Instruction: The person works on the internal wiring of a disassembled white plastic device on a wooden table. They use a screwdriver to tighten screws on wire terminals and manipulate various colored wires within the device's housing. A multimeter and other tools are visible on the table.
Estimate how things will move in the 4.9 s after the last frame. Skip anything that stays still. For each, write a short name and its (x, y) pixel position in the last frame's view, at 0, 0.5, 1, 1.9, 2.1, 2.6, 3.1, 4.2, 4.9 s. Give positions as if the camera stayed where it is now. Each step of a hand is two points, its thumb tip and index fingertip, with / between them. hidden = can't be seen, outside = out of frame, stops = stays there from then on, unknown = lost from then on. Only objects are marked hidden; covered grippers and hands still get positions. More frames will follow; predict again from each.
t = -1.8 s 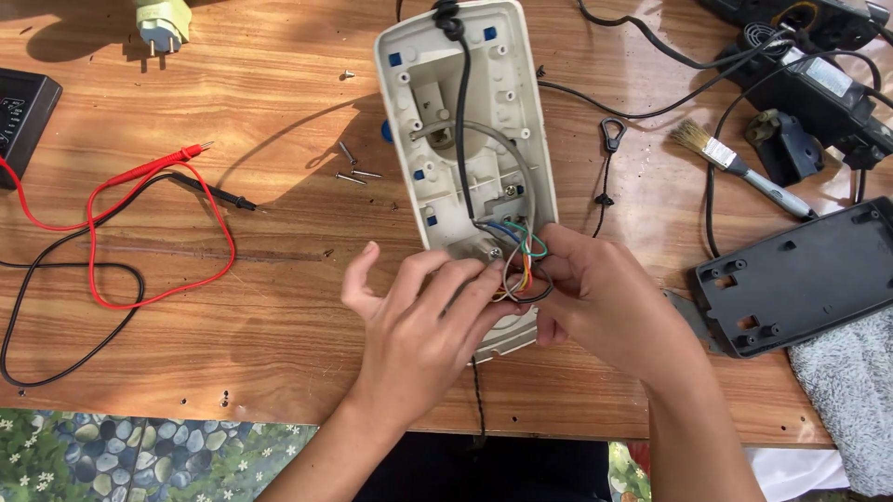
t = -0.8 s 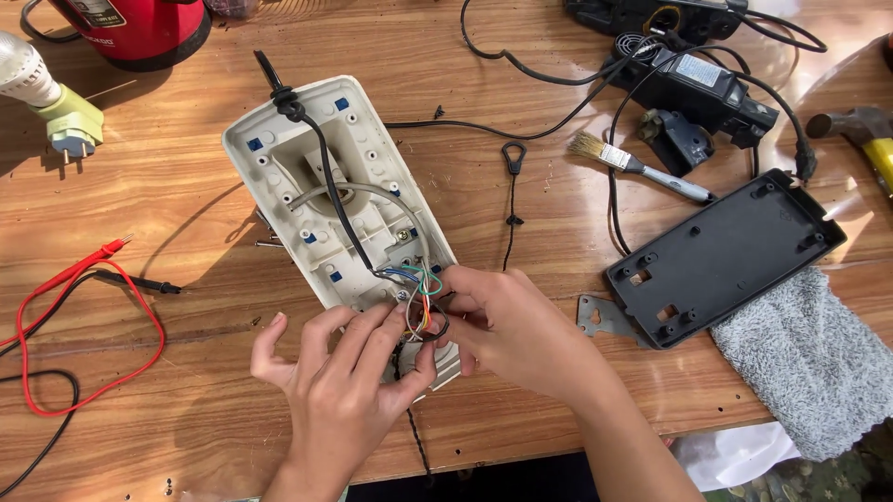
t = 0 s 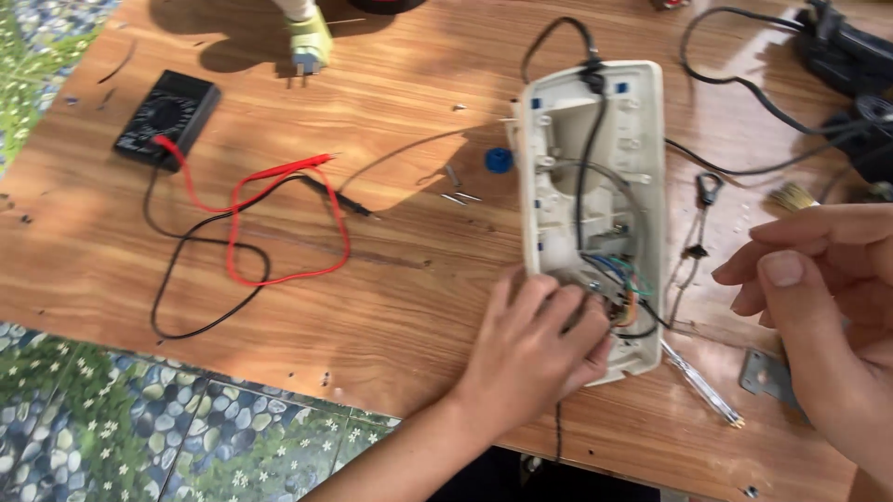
white plastic device housing with wiring: (592, 220) (628, 198) (632, 195) (600, 205) (593, 199) (594, 195) (599, 200) (594, 199) (594, 206)
clear-handled tester screwdriver: (702, 383) (702, 383) (702, 383) (702, 383) (702, 383) (702, 383) (702, 383) (702, 383) (768, 384)
small metal screw: hidden hidden hidden (708, 337) (653, 311) hidden hidden hidden hidden
left hand: (607, 327)/(591, 312) (619, 343)/(619, 291) (619, 336)/(605, 312) (614, 319)/(605, 298) (620, 318)/(610, 292) (622, 315)/(610, 298) (623, 313)/(604, 297) (617, 315)/(602, 291) (616, 321)/(602, 296)
right hand: (774, 259)/(760, 236) (456, 235)/(449, 252) (510, 209)/(507, 225) (710, 354)/(718, 358) (645, 329)/(651, 331) (647, 306)/(635, 295) (648, 313)/(629, 305) (702, 340)/(731, 342) (809, 427)/(801, 394)

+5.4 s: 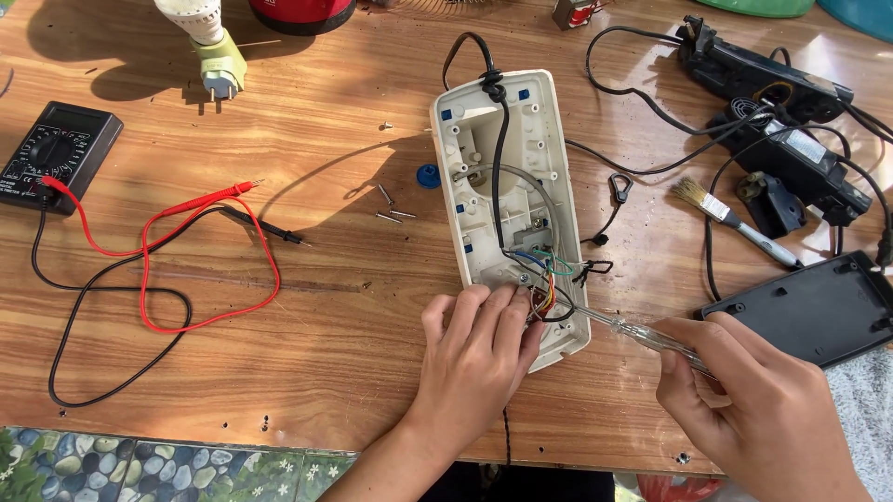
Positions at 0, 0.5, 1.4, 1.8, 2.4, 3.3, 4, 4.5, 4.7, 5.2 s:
clear-handled tester screwdriver: (642, 335) (632, 330) (624, 323) (623, 323) (606, 318) (608, 322) (618, 321) (628, 316) (621, 317) (615, 320)
right hand: (664, 367)/(657, 330) (667, 352)/(658, 333) (660, 335)/(647, 320) (658, 336)/(651, 325) (625, 344)/(631, 317) (636, 353)/(650, 324) (636, 355)/(659, 322) (626, 347)/(655, 319) (624, 350)/(662, 340) (617, 345)/(687, 343)

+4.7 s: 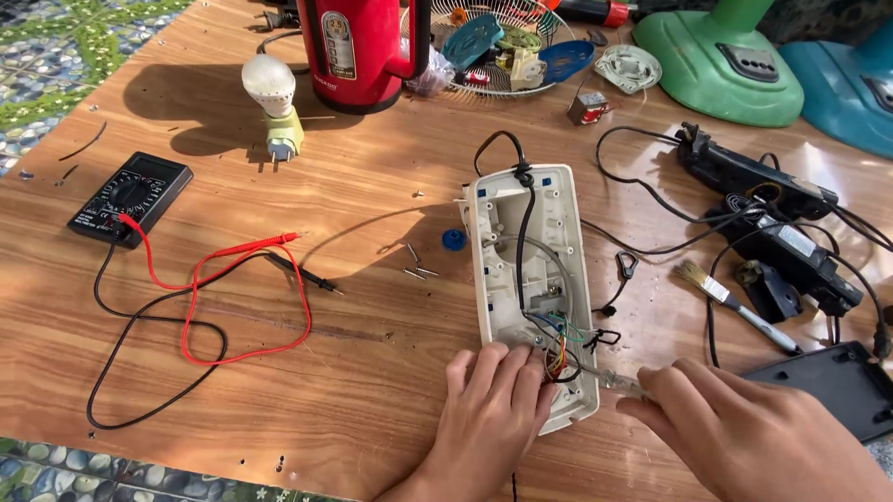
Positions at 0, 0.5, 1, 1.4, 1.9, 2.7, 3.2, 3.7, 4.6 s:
right hand: (630, 419)/(666, 411) (622, 412)/(689, 415) (636, 412)/(649, 380) (632, 415)/(643, 371) (638, 421)/(638, 398) (628, 452)/(640, 391) (627, 425)/(637, 392) (632, 429)/(657, 417) (631, 485)/(638, 386)

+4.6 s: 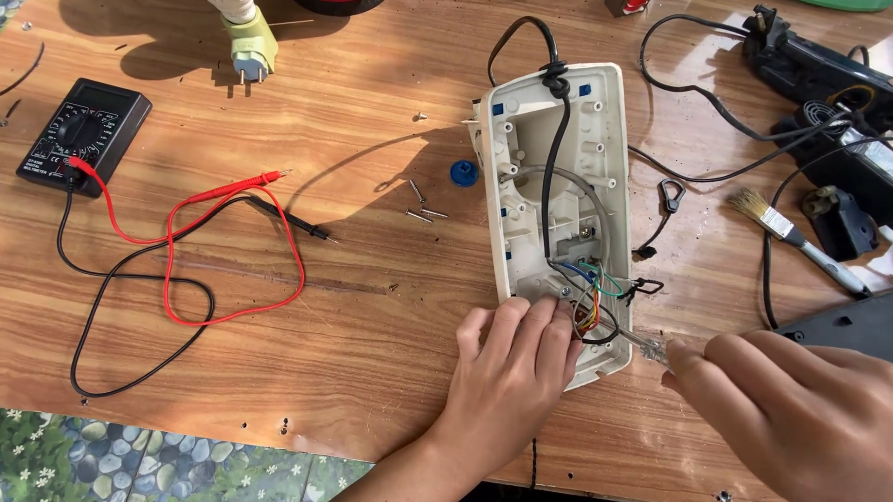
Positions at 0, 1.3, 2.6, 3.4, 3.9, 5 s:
white plastic device housing with wiring: (555, 223) (538, 226) (529, 222) (539, 220) (548, 221) (523, 217)
clear-handled tester screwdriver: (656, 351) (692, 391) (653, 322) stops
small metal screw: (393, 289) hidden (589, 357) (571, 346) (579, 347) (586, 380)
left hand: (578, 335)/(565, 316) (366, 306)/(381, 289) (553, 341)/(558, 306) (555, 324)/(558, 302) (533, 318)/(558, 300) (557, 329)/(563, 298)
right hand: (671, 476)/(683, 356) (706, 426)/(728, 374) (606, 368)/(600, 373) (578, 353)/(572, 351) (588, 354)/(587, 365) (603, 379)/(595, 385)

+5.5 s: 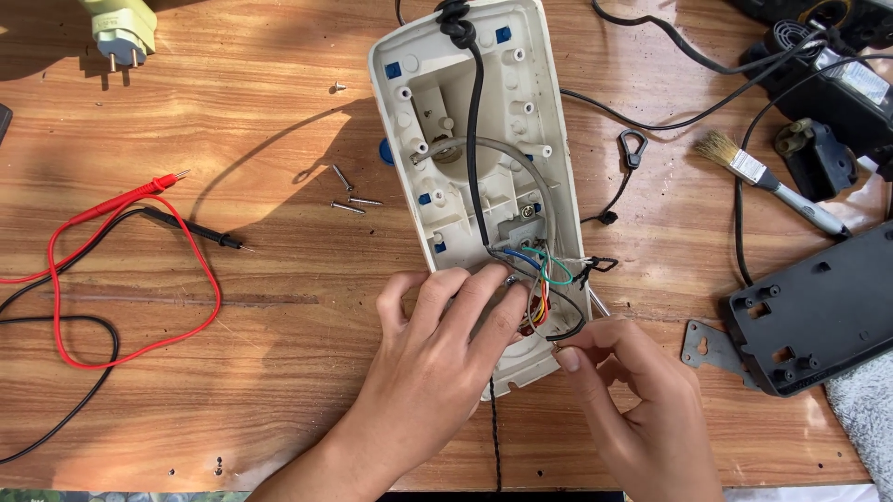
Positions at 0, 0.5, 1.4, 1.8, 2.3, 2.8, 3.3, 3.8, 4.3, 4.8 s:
clear-handled tester screwdriver: (600, 304) (600, 304) (600, 304) (702, 445) (660, 464) (653, 454) (632, 498) (663, 472) (658, 456) (619, 446)
small metal screw: (555, 347) (541, 329) hidden hidden hidden hidden hidden hidden hidden hidden
right hand: (569, 351)/(572, 358) (552, 339)/(547, 343) (657, 375)/(670, 359) (699, 429)/(702, 388) (664, 440)/(685, 397) (660, 434)/(678, 394) (622, 456)/(658, 440) (635, 449)/(661, 389) (644, 472)/(640, 407) (616, 460)/(645, 409)

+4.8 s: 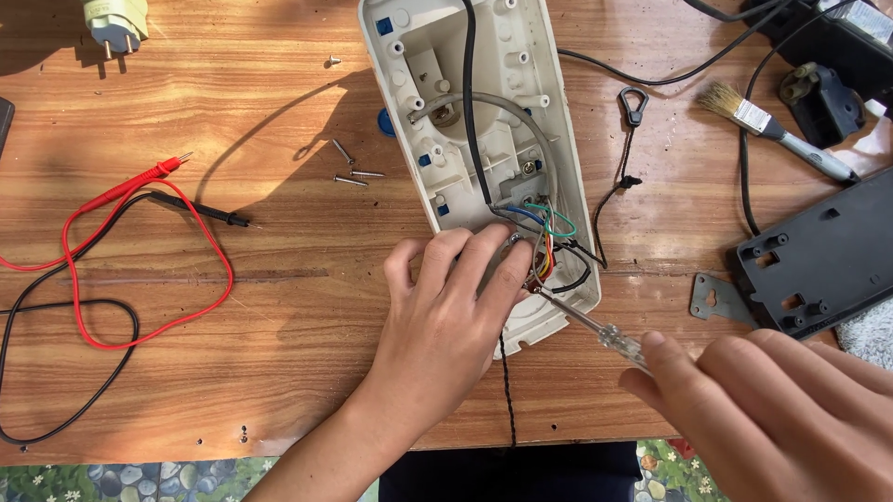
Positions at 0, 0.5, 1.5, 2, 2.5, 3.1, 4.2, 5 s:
clear-handled tester screwdriver: (622, 344) (624, 343) (633, 342) (637, 339) (643, 339) (624, 342) (614, 355) (614, 346)
left hand: (509, 275)/(521, 247) (519, 285)/(522, 249) (511, 277)/(520, 247) (490, 279)/(518, 248) (493, 278)/(520, 249) (496, 279)/(521, 250) (521, 285)/(521, 250) (499, 276)/(520, 249)
right hand: (628, 407)/(654, 355) (612, 387)/(695, 391) (648, 395)/(661, 339) (657, 380)/(660, 321) (663, 386)/(663, 321) (656, 390)/(650, 332) (611, 417)/(648, 364) (640, 387)/(649, 355)

